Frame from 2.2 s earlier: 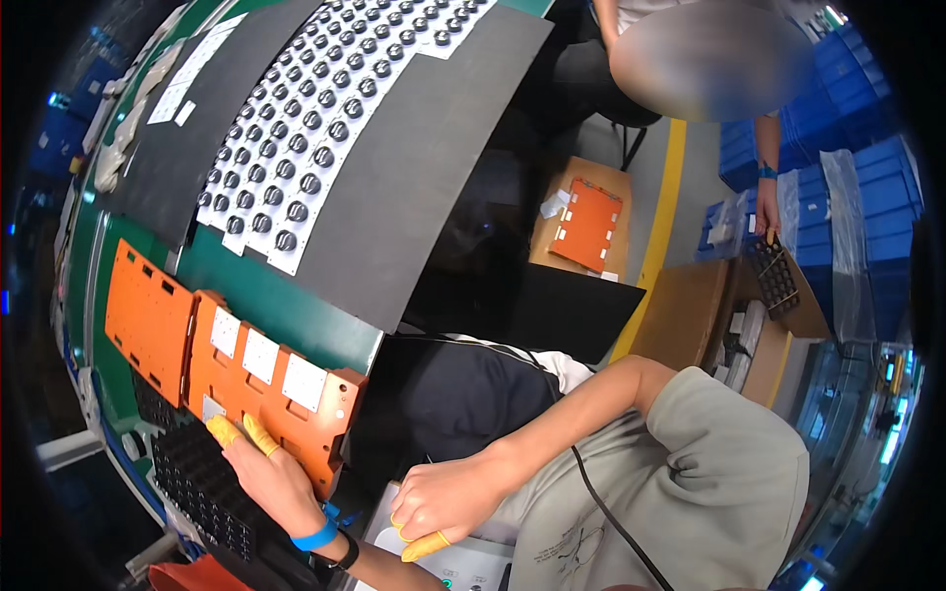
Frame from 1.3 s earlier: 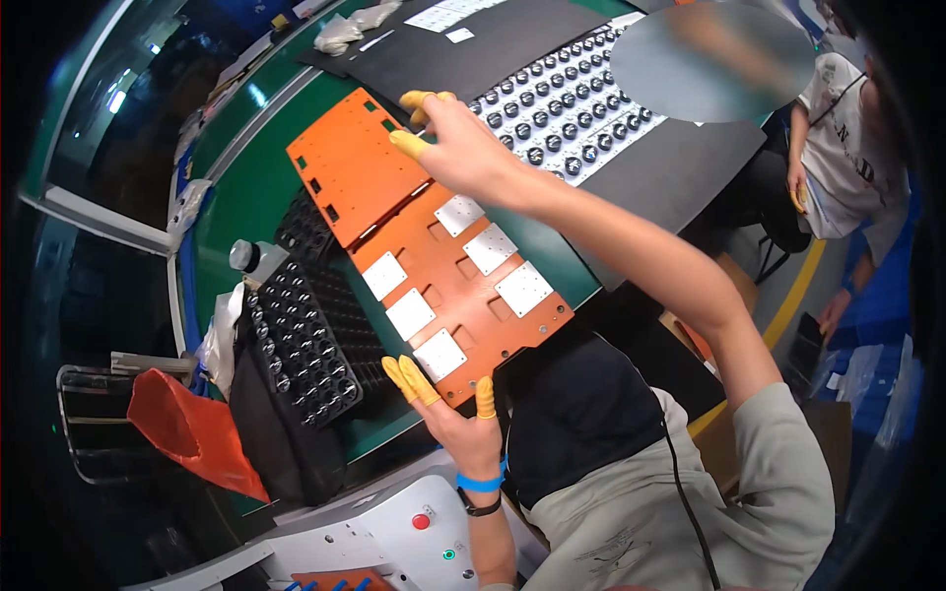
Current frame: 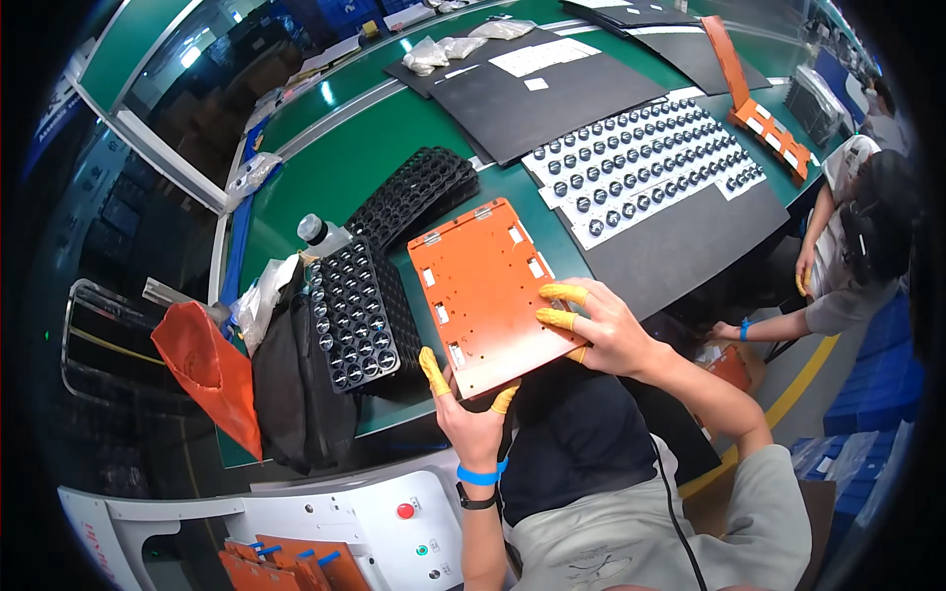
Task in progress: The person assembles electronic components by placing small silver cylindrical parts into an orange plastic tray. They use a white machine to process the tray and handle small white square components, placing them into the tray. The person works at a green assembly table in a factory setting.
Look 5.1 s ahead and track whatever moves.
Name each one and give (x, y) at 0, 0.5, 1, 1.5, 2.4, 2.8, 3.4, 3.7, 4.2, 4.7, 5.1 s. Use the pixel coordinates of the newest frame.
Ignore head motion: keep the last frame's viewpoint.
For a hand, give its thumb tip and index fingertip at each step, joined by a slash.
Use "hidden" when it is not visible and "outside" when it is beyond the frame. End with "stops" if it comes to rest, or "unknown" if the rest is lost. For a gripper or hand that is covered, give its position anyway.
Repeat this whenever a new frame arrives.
orange hinged tray: (491, 298) (485, 297) (510, 294) (547, 307) outside outside outside stops
orange hinged tray with white label: (266, 570) (266, 570) (266, 570) (266, 570) (266, 570) (266, 570) (266, 570) (266, 570) outside outside outside
left hand: (523, 379)/(426, 353) (523, 372)/(450, 354) (545, 360)/(491, 348) (538, 472)/(529, 404) outside unknown
right hand: (561, 340)/(547, 313) (554, 304)/(557, 255) (575, 270)/(561, 262) (650, 358)/(619, 307) outside outside outside outside (329, 582)/outside (329, 582)/(307, 589) (319, 567)/(284, 576)

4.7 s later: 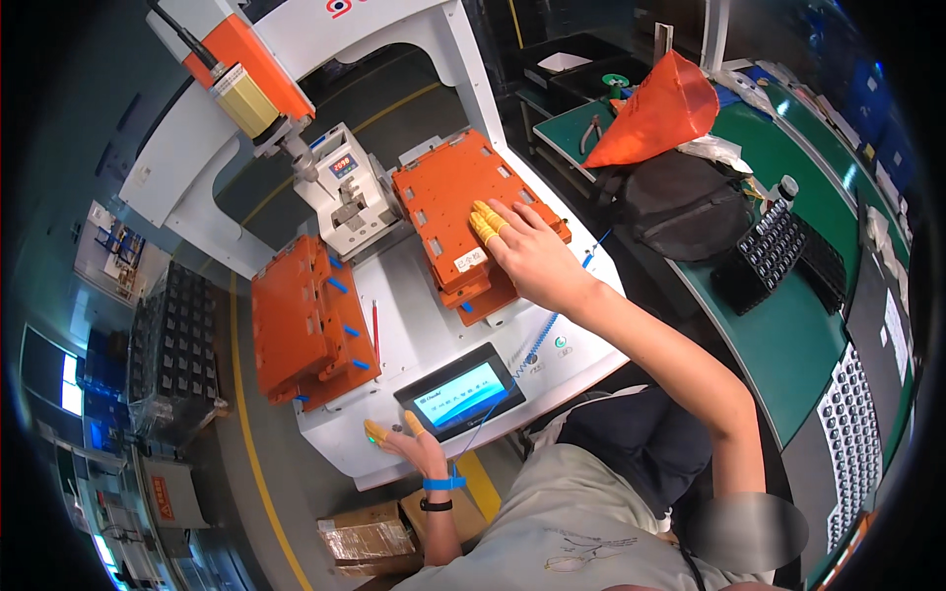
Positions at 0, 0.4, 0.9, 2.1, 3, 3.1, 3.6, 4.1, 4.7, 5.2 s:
orange hinged tray with white label: (470, 207) (468, 205) (508, 275) (792, 370) (801, 350) (799, 351) (813, 358) (803, 342) (797, 350) (794, 348)
white square component with lens: hidden hidden hidden hidden hidden hidden hidden (813, 358) (814, 356) (842, 443)
white square component with lens: hidden hidden hidden hidden hidden hidden hidden (806, 379) (798, 376) (800, 413)
left hand: (407, 415)/(369, 423) (482, 403)/(423, 383) (445, 345)/(454, 303) (738, 377)/(743, 365) (747, 378)/(744, 346) (741, 376)/(741, 343) (738, 392)/(746, 355) (739, 385)/(740, 351) (738, 385)/(738, 349) (735, 380)/(734, 346)
right hand: (511, 255)/(491, 232) (525, 243)/(490, 205) (533, 346)/(525, 317) (758, 419)/(771, 404) (768, 393)/(792, 372) (767, 393)/(788, 372) (819, 386)/(830, 373) (863, 290)/(862, 293) (821, 362)/(818, 373) (837, 445)/(842, 447)

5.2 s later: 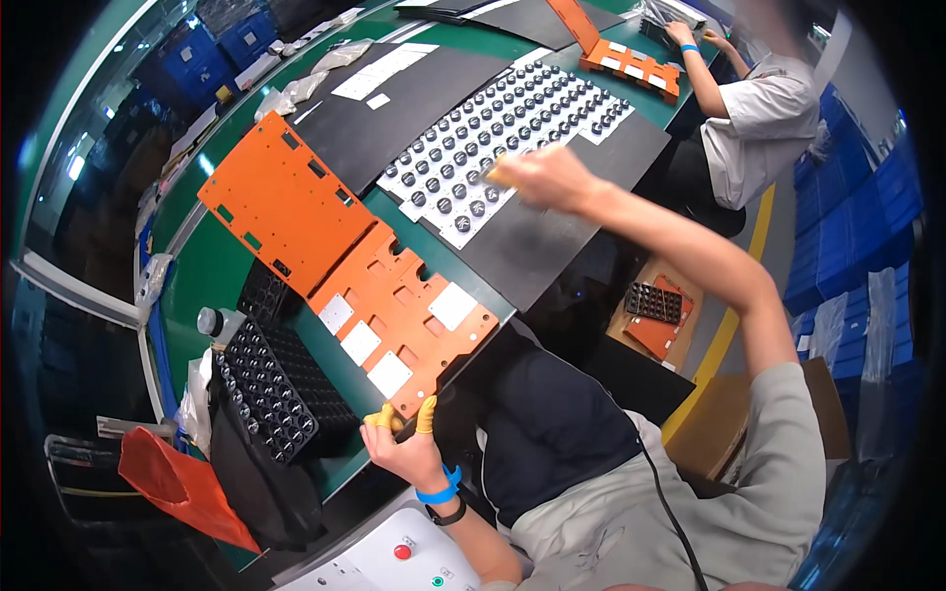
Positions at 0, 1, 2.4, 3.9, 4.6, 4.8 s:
white square component with lens: (500, 171) (588, 162) (585, 137) hidden hidden hidden
white square component with lens: (463, 257) (542, 220) (575, 180) (570, 142) stops
white square component with lens: (452, 306) (452, 306) (452, 306) (452, 306) (450, 306) (477, 266)
white square component with lens: (389, 374) (389, 374) (389, 374) (389, 374) (386, 355) (404, 323)
left hand: (433, 399)/(393, 407) (430, 401)/(389, 409) (416, 409)/(382, 415) (413, 408)/(388, 410) (368, 368)/(374, 378) (390, 337)/(392, 346)
right hand: (501, 180)/(504, 169) (595, 164)/(592, 151) (580, 184)/(577, 166) (571, 156)/(571, 137) (438, 304)/(473, 300) (472, 266)/(491, 263)

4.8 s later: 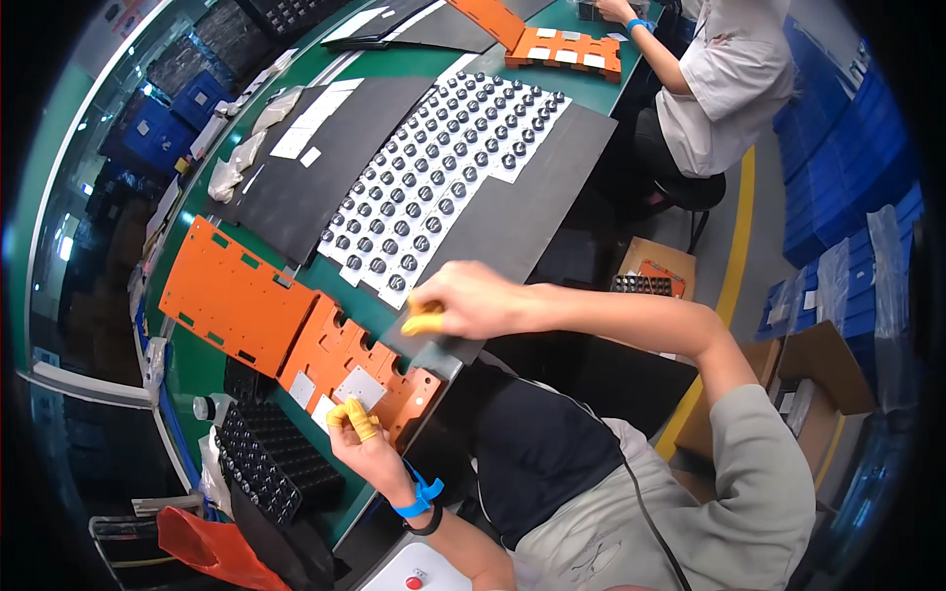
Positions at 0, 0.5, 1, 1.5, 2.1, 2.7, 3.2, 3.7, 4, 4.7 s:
white square component with lens: (412, 331) (511, 226) (508, 181) (506, 178) (483, 179) (483, 179) hidden hidden hidden hidden
white square component with lens: (359, 392) (375, 399) (380, 404) (381, 403) (399, 403) (443, 294) (501, 197) (484, 200) stops
left hand: (352, 403)/(357, 410) (364, 409)/(367, 419) (366, 413)/(372, 428) (368, 414)/(371, 427) (378, 407)/(389, 406) (386, 412)/(390, 413) (340, 427)/(339, 430) (343, 428)/(327, 424) (334, 411)/(306, 410) (304, 396)/(301, 403)
right hand: (412, 327)/(434, 318) (536, 220)/(530, 198) (521, 183)/(513, 168) (515, 180)/(512, 164) (489, 242)/(472, 224) (462, 297)/(456, 273) (504, 198)/(502, 181) (488, 223)/(488, 203) (482, 359)/(469, 346) (493, 386)/(484, 374)

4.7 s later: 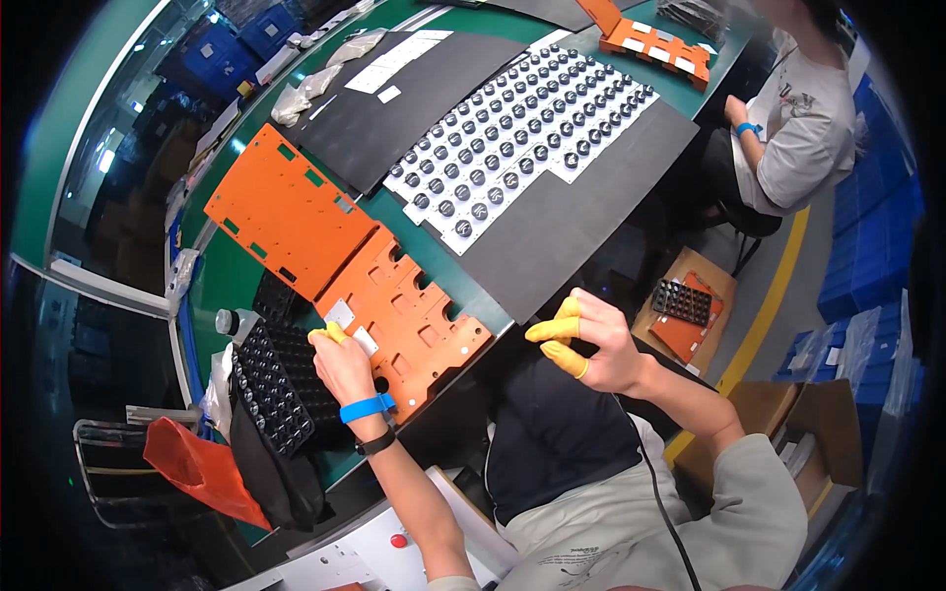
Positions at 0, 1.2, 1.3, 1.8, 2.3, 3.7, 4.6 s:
white square component with lens: (362, 341) (478, 436) (501, 405) (455, 362) (462, 365) (552, 202) (550, 190)
white square component with lens: (338, 316) (470, 361) (502, 333) (566, 182) (561, 172) hidden hidden
left hand: (335, 328)/(330, 336) (460, 356)/(482, 328) (472, 333)/(483, 310) (415, 317)/(412, 301) (424, 322)/(423, 306) (455, 310)/(394, 296) (461, 310)/(398, 295)
right hand: (542, 350)/(537, 335) (484, 367)/(479, 333) (516, 328)/(515, 295) (574, 185)/(572, 167) (565, 178)/(562, 159) (558, 208)/(557, 188) (551, 193)/(549, 176)

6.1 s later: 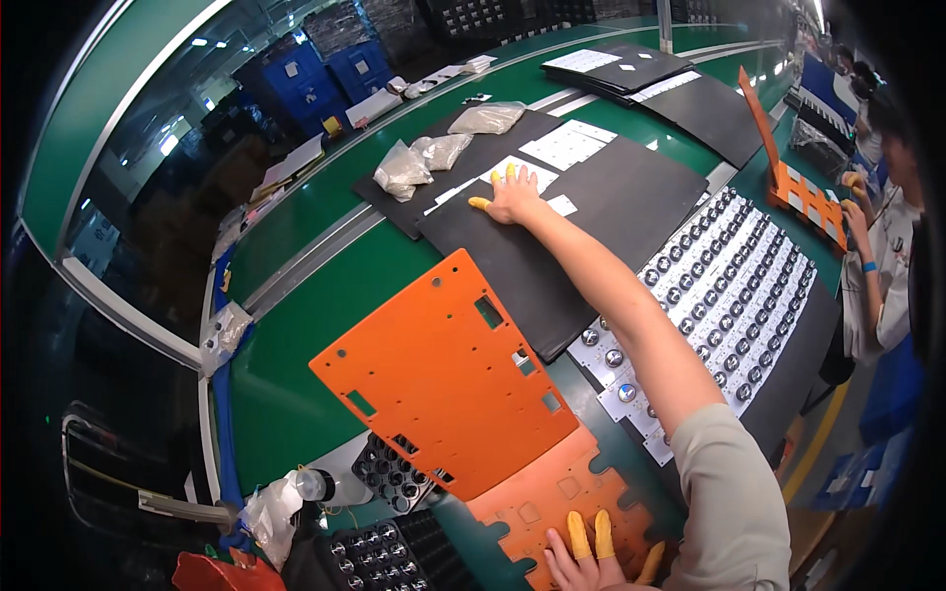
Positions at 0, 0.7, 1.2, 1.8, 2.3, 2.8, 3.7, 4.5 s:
bunch of flat white square plates: (517, 176) (497, 251) (517, 265) (512, 270) (510, 270) (537, 279) (534, 526) (533, 516)
left hand: (659, 551)/(597, 517) (654, 537)/(590, 516) (642, 528)/(586, 510) (641, 525)/(587, 507) (639, 524)/(587, 507) (622, 538)/(558, 519) (508, 503)/(531, 488) (507, 497)/(524, 480)
right hand: (472, 199)/(495, 171) (471, 304)/(467, 262) (488, 311)/(482, 277) (471, 295)/(481, 297) (471, 298)/(482, 297) (559, 310)/(552, 298) (572, 347)/(561, 309) (545, 313)/(549, 308)

